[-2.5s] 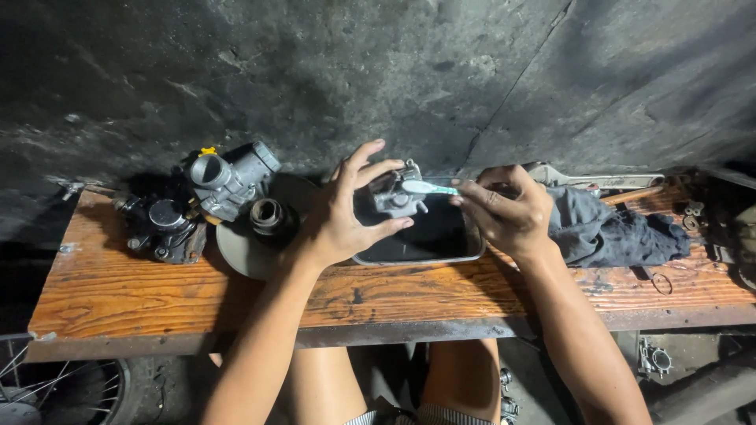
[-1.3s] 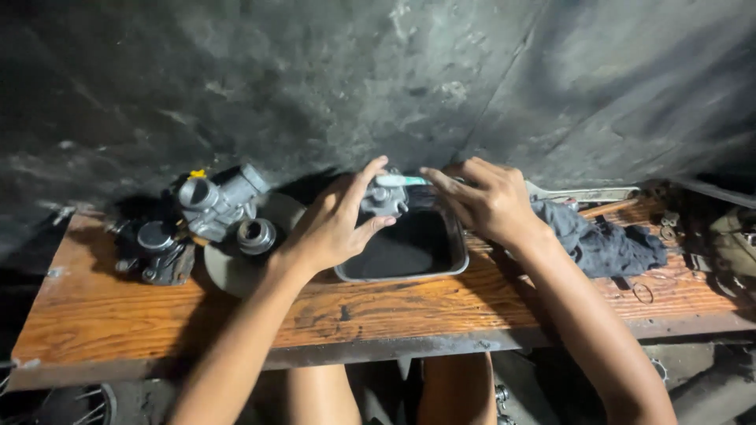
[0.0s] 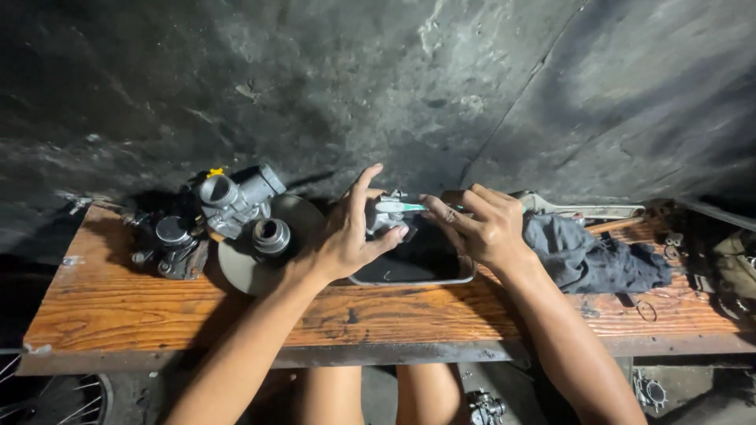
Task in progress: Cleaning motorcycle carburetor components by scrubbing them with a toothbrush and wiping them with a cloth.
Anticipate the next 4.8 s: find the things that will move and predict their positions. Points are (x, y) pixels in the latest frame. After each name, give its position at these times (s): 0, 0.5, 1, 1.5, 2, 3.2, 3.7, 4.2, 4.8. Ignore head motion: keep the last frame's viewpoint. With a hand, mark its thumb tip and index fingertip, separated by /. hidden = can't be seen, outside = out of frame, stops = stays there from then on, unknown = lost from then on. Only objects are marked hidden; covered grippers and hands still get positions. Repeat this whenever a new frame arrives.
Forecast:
white and teal toothbrush: (409, 207) (424, 215) (428, 197) (424, 205) (417, 202) (420, 199) (414, 206) (407, 216) (406, 211)
left hand: (401, 237)/(379, 169) (397, 238)/(374, 168) (382, 222)/(384, 169) (385, 230)/(386, 178) (388, 226)/(390, 172) (386, 222)/(396, 182) (386, 220)/(393, 185) (383, 219)/(382, 192) (381, 234)/(371, 197)
right hand: (434, 209)/(427, 201) (444, 214)/(439, 208) (448, 207)/(444, 195) (444, 212)/(439, 203) (438, 213)/(432, 199) (440, 212)/(436, 199) (438, 216)/(433, 204) (432, 220)/(425, 211) (433, 221)/(426, 211)

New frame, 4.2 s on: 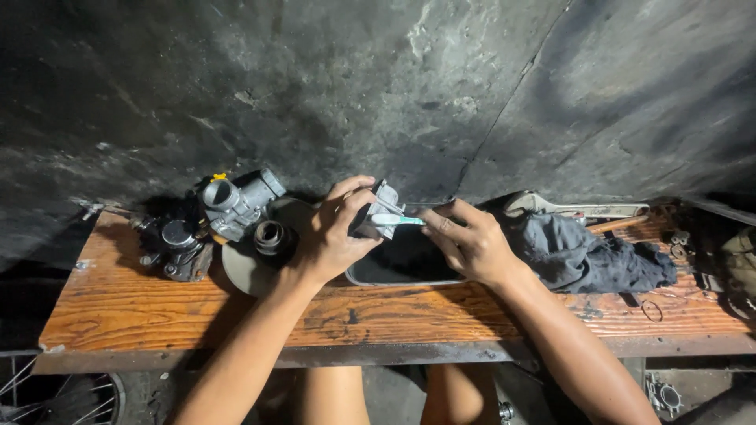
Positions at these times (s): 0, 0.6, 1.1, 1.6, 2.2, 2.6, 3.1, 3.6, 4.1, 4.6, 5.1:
gray metal carburetor float bowl: (380, 210) (377, 215) (374, 218) (377, 223) (378, 226) (380, 227) (378, 223) (372, 220) (373, 220) (372, 217) (368, 215)
white and teal toothbrush: (404, 220) (404, 214) (395, 234) (405, 216) (401, 223) (405, 219) (414, 203) (405, 219) (414, 211) (415, 207) (412, 214)
left hand: (381, 223)/(378, 196) (380, 238)/(369, 201) (381, 235)/(380, 185) (382, 236)/(381, 187) (382, 240)/(385, 193) (384, 238)/(387, 193) (378, 230)/(384, 187) (369, 228)/(378, 184) (371, 232)/(377, 184) (369, 227)/(375, 182) (369, 221)/(372, 182)

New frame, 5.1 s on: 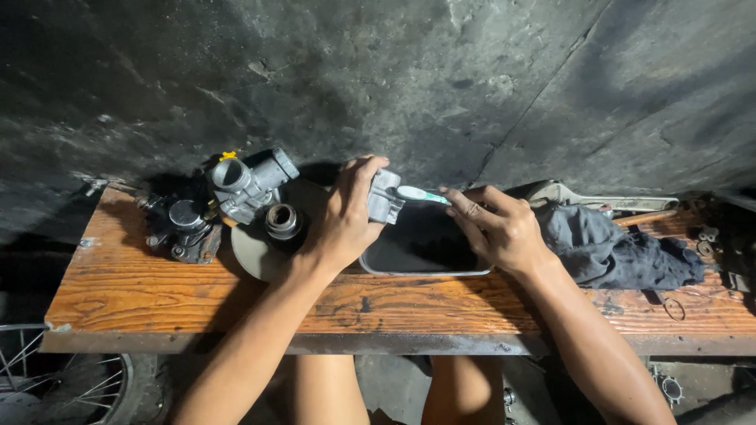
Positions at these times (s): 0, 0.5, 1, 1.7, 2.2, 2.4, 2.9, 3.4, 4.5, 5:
gray metal carburetor float bowl: (383, 196) (379, 192) (379, 190) (373, 187) (371, 185) (377, 190) (377, 194) (379, 195) (376, 194) (385, 202)
left hand: (383, 201)/(390, 161) (392, 208)/(377, 156) (397, 205)/(379, 153) (402, 208)/(371, 150) (395, 204)/(365, 148) (398, 206)/(375, 155) (402, 208)/(378, 158) (399, 203)/(381, 160) (385, 188)/(384, 158) (385, 185)/(399, 169)

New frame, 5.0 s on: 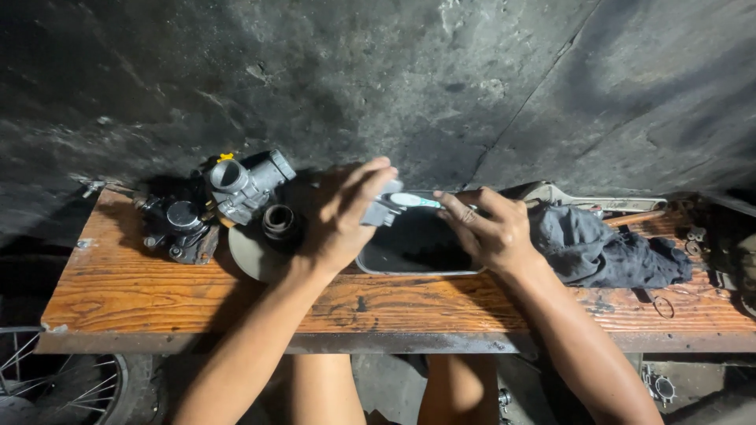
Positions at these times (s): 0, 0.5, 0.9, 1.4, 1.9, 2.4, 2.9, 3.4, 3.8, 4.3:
gray metal carburetor float bowl: (382, 204) (382, 203) (379, 202) (391, 207) (390, 206) (388, 204) (383, 198) (378, 198) (358, 180) (364, 178)
white and teal toothbrush: (423, 202) (419, 202) (419, 201) (413, 196) (405, 206) (405, 214) (409, 218) (421, 200) (431, 204) (417, 229)
left hand: (382, 187)/(395, 171) (382, 186)/(395, 168) (383, 194)/(391, 170) (398, 216)/(399, 171) (402, 227)/(395, 169) (402, 226)/(389, 168) (398, 223)/(386, 168) (408, 229)/(377, 165) (376, 196)/(350, 153) (398, 204)/(368, 149)
right hand: (448, 208)/(440, 199) (447, 209)/(437, 197) (444, 207)/(435, 197) (440, 207)/(431, 198) (433, 214)/(425, 205) (433, 217)/(425, 207) (435, 220)/(426, 211) (451, 211)/(443, 199) (461, 214)/(454, 205) (445, 232)/(442, 227)

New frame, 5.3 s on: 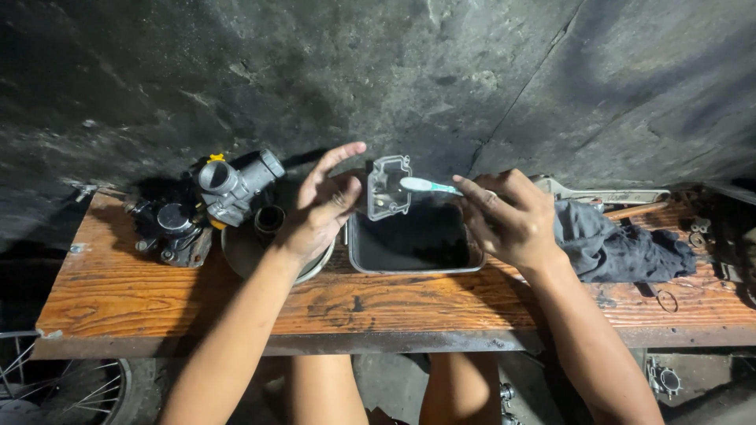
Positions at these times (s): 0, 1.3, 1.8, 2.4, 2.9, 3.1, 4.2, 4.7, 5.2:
white and teal toothbrush: (435, 187) (421, 194) (422, 184) (425, 197) (436, 195) (424, 194) (409, 203) (410, 201) (416, 201)
left hand: (360, 178)/(362, 139) (371, 188)/(358, 150) (350, 176)/(354, 140) (374, 208)/(357, 135) (384, 205)/(349, 130) (397, 225)/(361, 143) (384, 213)/(373, 183) (379, 206)/(378, 182) (380, 211)/(373, 167)
right hand: (469, 197)/(457, 183) (456, 204)/(439, 198) (456, 196)/(450, 184) (459, 205)/(450, 200) (469, 198)/(461, 194) (454, 199)/(444, 191) (445, 211)/(434, 202) (442, 211)/(430, 202) (446, 210)/(438, 202)

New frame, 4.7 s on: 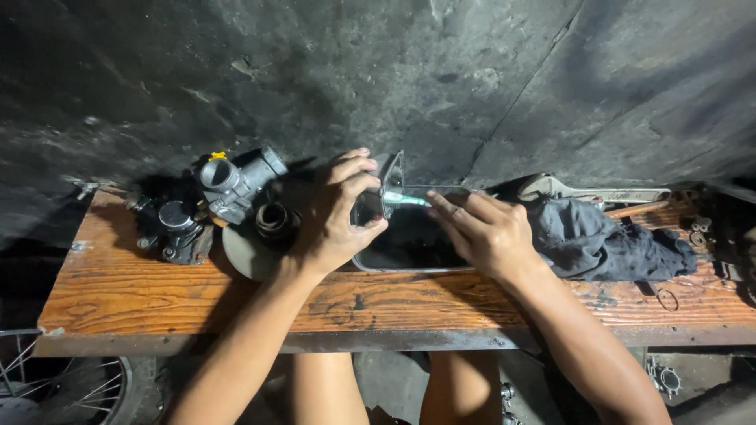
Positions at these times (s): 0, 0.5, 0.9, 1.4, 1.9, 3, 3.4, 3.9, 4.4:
gray metal carburetor float bowl: (384, 189) (375, 188) (378, 192) (379, 198) (382, 209) (380, 211) (381, 208) (387, 215) (391, 220)
white and teal toothbrush: (411, 199) (418, 199) (435, 184) (435, 197) (441, 189) (436, 209) (438, 210) (441, 201) (444, 200)
left hand: (380, 204)/(380, 180) (382, 209)/(374, 165) (383, 212)/(382, 161) (391, 220)/(384, 163) (394, 232)/(392, 175) (393, 236)/(392, 183) (393, 234)/(389, 182) (398, 231)/(399, 182) (397, 242)/(401, 184)
right hand: (443, 210)/(432, 201) (448, 209)/(439, 200) (461, 200)/(457, 193) (459, 202)/(457, 197) (464, 199)/(461, 191) (464, 207)/(460, 200) (466, 211)/(462, 202) (471, 209)/(463, 193) (474, 204)/(468, 190)

